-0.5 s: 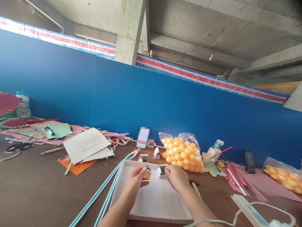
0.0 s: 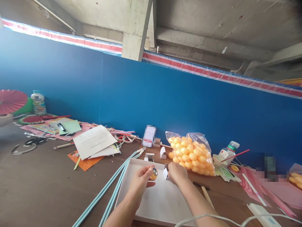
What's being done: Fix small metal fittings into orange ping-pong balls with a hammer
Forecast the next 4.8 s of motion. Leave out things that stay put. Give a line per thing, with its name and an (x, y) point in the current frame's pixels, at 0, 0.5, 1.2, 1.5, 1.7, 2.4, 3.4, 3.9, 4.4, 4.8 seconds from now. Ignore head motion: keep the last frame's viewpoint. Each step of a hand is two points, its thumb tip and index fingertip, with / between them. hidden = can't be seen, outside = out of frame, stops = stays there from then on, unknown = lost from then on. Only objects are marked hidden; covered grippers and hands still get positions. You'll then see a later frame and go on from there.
right hand: (172, 171)/(170, 172) (173, 173)/(169, 173) (174, 173)/(170, 174) (175, 174)/(173, 174) (174, 174)/(170, 175) (173, 173)/(169, 175) (173, 170)/(173, 174) (168, 169)/(169, 174) (164, 173)/(162, 175) (163, 173)/(160, 176)

